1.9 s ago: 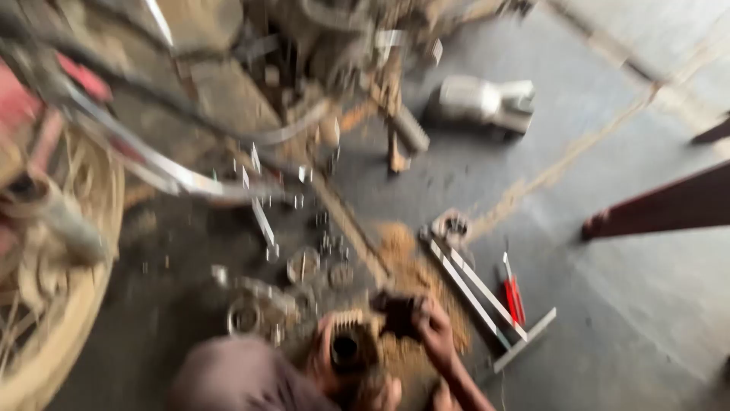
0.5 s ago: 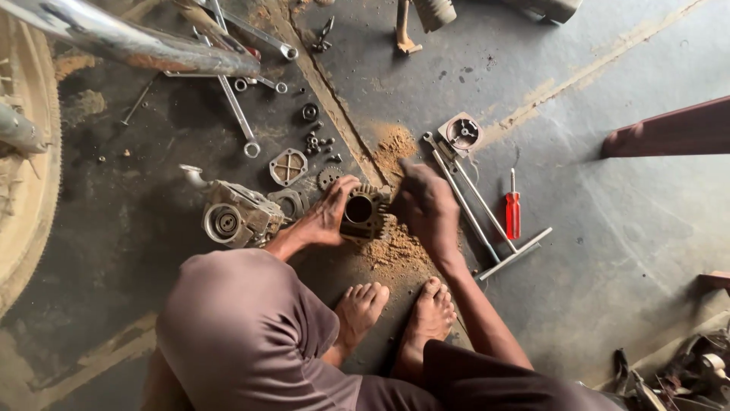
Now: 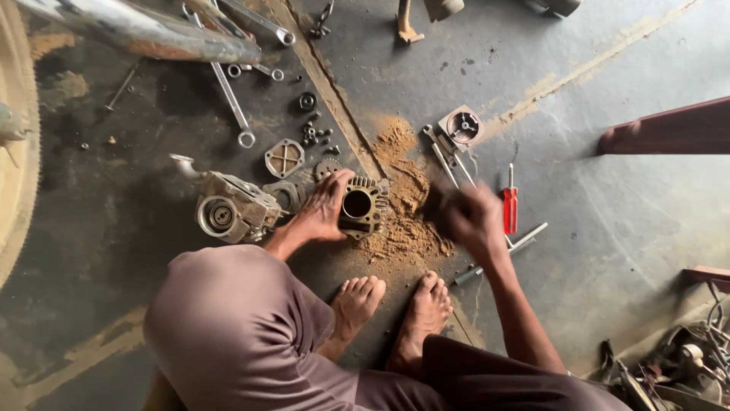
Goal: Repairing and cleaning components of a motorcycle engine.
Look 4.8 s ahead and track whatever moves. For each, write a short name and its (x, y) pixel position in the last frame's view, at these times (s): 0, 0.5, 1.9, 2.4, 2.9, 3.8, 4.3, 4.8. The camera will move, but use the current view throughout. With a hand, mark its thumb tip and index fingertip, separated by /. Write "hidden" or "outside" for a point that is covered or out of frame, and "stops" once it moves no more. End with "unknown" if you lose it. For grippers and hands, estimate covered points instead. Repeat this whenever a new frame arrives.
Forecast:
dark grey rag: (443, 205) (381, 294) (380, 270) (407, 196) (382, 206) (401, 259) (347, 173) (361, 164)
left hand: (349, 235)/(351, 172) (352, 234)/(349, 172) (349, 238)/(345, 174) (346, 231)/(346, 173) (344, 224)/(347, 174) (340, 258)/(331, 206) (335, 271)/(319, 215) (351, 230)/(334, 158)
right hand: (438, 205)/(439, 189) (392, 256)/(388, 250) (380, 259)/(369, 236) (416, 206)/(406, 195) (396, 218)/(368, 215) (405, 248)/(391, 248) (359, 181)/(346, 187) (383, 167)/(361, 170)

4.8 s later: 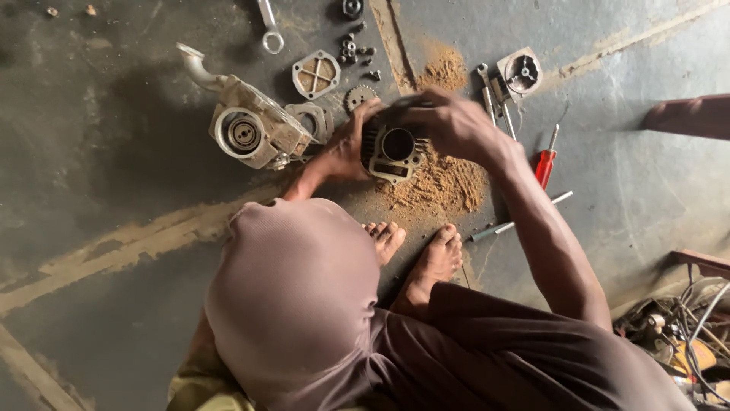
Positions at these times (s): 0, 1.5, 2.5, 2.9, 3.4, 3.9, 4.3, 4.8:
finned engine cylinder block: (394, 148) (382, 145) (381, 145) (383, 146) (385, 149) (384, 149) (405, 152) (402, 135)
dark grey rag: (399, 112) (418, 145) (381, 183) (448, 109) (428, 220) (385, 230) (431, 220) (439, 209)
left hand: (367, 184)/(370, 98) (373, 184)/(375, 106) (367, 183)/(368, 106) (369, 185)/(370, 104) (373, 186)/(373, 107) (369, 185)/(374, 108) (389, 203)/(412, 109) (384, 171)/(412, 95)
right hand: (424, 123)/(398, 120) (426, 177)/(412, 144) (407, 201)/(388, 170) (443, 120)/(432, 105) (443, 212)/(430, 196) (404, 239)/(395, 218) (457, 226)/(447, 200) (471, 211)/(460, 188)

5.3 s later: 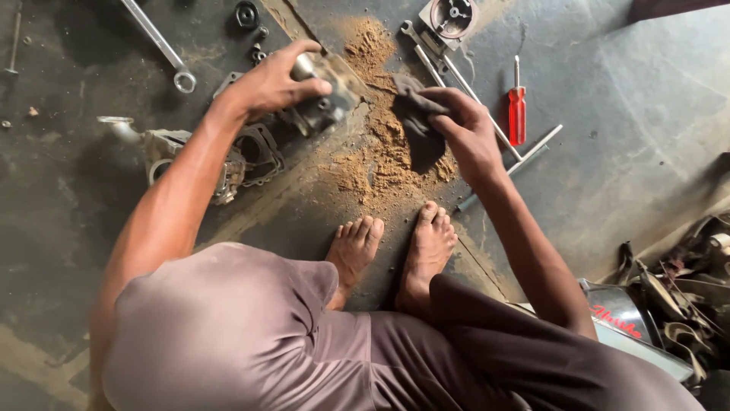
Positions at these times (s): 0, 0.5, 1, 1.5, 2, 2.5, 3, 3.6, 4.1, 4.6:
finned engine cylinder block: (324, 94) (312, 79) (311, 86) (320, 96) (356, 107) (347, 102) stops
dark grey rag: (419, 120) (385, 53) (360, 200) (371, 207) stops
red-handled screwdriver: (517, 106) (517, 106) (517, 106) (517, 106) (500, 104) (413, 150) (389, 130) (407, 133) (395, 128) (395, 128)
left hand: (329, 103)/(318, 60) (331, 111)/(286, 20) (323, 115)/(292, 44) (315, 115)/(304, 59) (341, 133)/(359, 73) (352, 134)/(359, 66) (369, 110)/(356, 53) (367, 104)/(347, 56) stops
right hand: (432, 122)/(421, 95) (397, 66)/(394, 24) (370, 195)/(352, 170) (453, 137)/(459, 115) (489, 112)/(494, 87) (413, 166)/(406, 139) (403, 148)/(393, 128) (411, 149)/(412, 135) (403, 142)/(399, 129) (412, 137)/(404, 133)

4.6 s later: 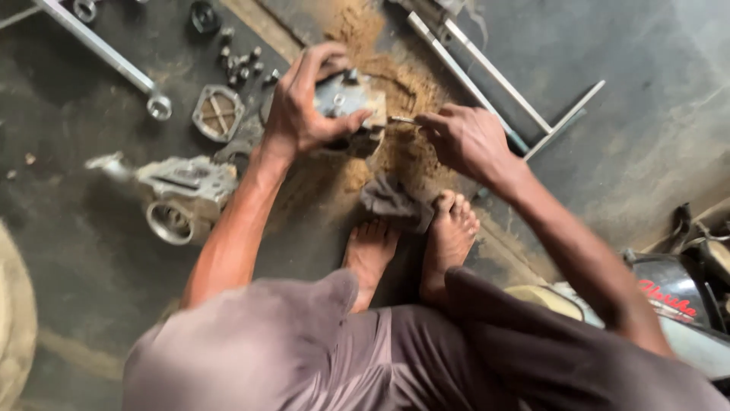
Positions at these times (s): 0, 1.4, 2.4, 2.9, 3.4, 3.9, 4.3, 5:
red-handled screwdriver: (411, 121) (434, 117) (420, 109) (430, 95) (425, 96) (430, 113) (443, 116) (436, 102)
left hand: (372, 116)/(342, 51) (364, 101)/(335, 45) (359, 96)/(330, 44) (359, 95)/(330, 45) (362, 94)/(332, 42) (358, 94)/(328, 41) stops
right hand: (432, 128)/(423, 123) (431, 131)/(421, 118) (428, 120)/(411, 101) (431, 120)/(414, 91) (425, 116)/(412, 97) (429, 130)/(412, 107) (427, 128)/(411, 107) (430, 117)/(407, 95)

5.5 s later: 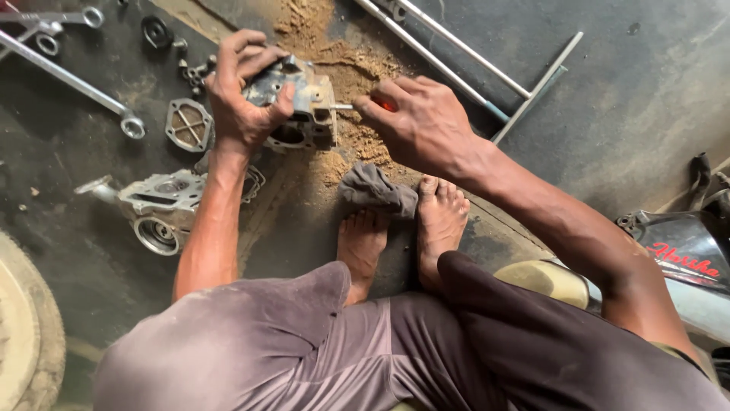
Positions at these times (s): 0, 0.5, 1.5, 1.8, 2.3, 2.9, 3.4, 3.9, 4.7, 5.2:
red-handled screwdriver: (370, 106) (347, 80) (346, 89) (339, 72) (346, 81) (341, 65) (341, 72) (327, 68) (354, 70) (364, 79)
right hand: (372, 118)/(357, 96) (387, 84)/(366, 76) (375, 99)/(351, 77) (370, 88)/(344, 65) (382, 98)/(348, 72) (347, 81)/(336, 59) (351, 86)/(338, 62) (345, 84)/(333, 61) (372, 88)/(358, 69) (380, 91)/(366, 72)

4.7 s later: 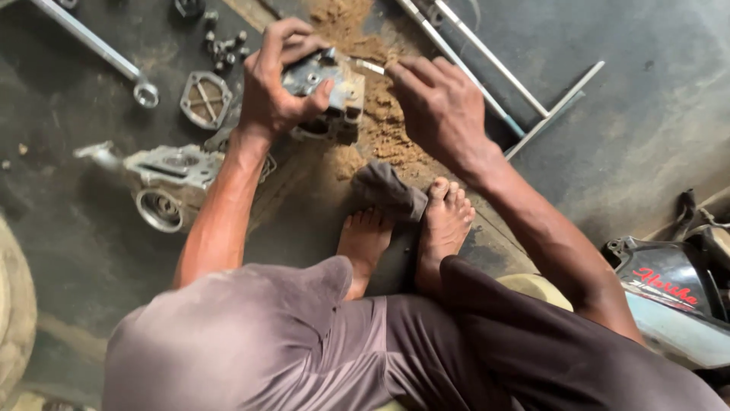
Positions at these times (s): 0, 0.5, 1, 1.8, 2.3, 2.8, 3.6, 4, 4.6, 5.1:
red-handled screwdriver: (384, 71) (393, 80) (375, 78) (382, 92) (413, 94) (375, 124) (405, 112) (377, 113) (380, 116) (397, 131)
right hand: (399, 91)/(388, 70) (407, 94)/(396, 74) (383, 94)/(378, 73) (385, 102)/(377, 80) (406, 103)/(398, 75) (388, 143)/(377, 121) (403, 125)/(397, 107) (395, 126)/(380, 107) (391, 124)/(376, 114) (393, 106)/(374, 106)

